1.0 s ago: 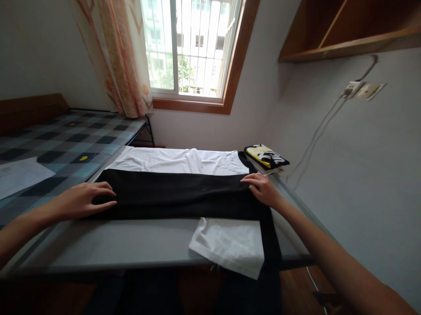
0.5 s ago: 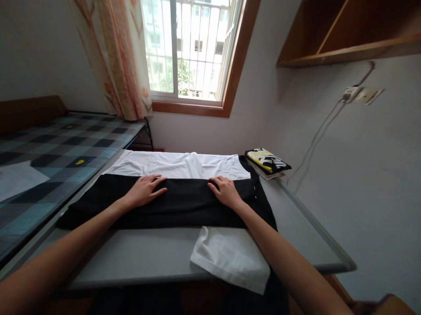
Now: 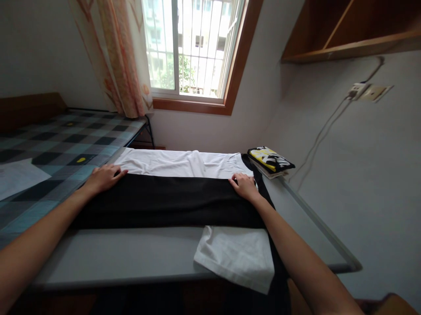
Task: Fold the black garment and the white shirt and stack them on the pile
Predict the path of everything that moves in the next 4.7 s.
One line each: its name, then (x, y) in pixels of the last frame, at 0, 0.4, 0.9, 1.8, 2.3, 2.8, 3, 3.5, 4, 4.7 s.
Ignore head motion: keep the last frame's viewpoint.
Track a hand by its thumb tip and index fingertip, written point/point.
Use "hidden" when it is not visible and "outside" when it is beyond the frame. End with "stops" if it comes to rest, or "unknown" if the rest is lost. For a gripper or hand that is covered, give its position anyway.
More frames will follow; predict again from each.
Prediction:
black garment: (178, 202) (177, 200) (179, 179) stops
left hand: (128, 172)/(120, 176) (122, 171)/(113, 174) (139, 157)/(133, 154) (163, 179)/(165, 170) stops
right hand: (230, 180)/(231, 181) (231, 175)/(236, 182) (231, 149)/(232, 154) (215, 174)/(215, 166) (217, 176)/(218, 169) stops

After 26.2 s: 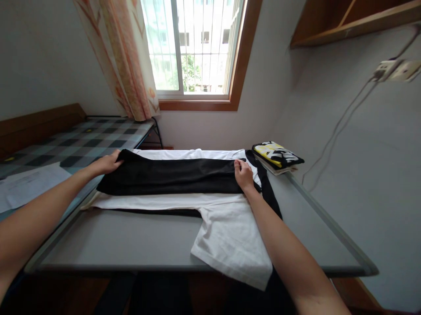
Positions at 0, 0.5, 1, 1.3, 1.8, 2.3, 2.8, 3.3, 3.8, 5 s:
black garment: (183, 176) (193, 176) (198, 177) (198, 177) (198, 177) (196, 176) (194, 176) (184, 177) stops
left hand: (128, 158)/(122, 152) (178, 165)/(174, 153) (184, 170)/(180, 161) (186, 169)/(183, 162) (186, 171)/(186, 170) (180, 173)/(182, 171) (181, 177)/(184, 172) stops
right hand: (236, 161)/(233, 161) (231, 165)/(229, 166) (220, 169)/(222, 162) (219, 170)/(220, 165) (239, 168)/(246, 166) unknown

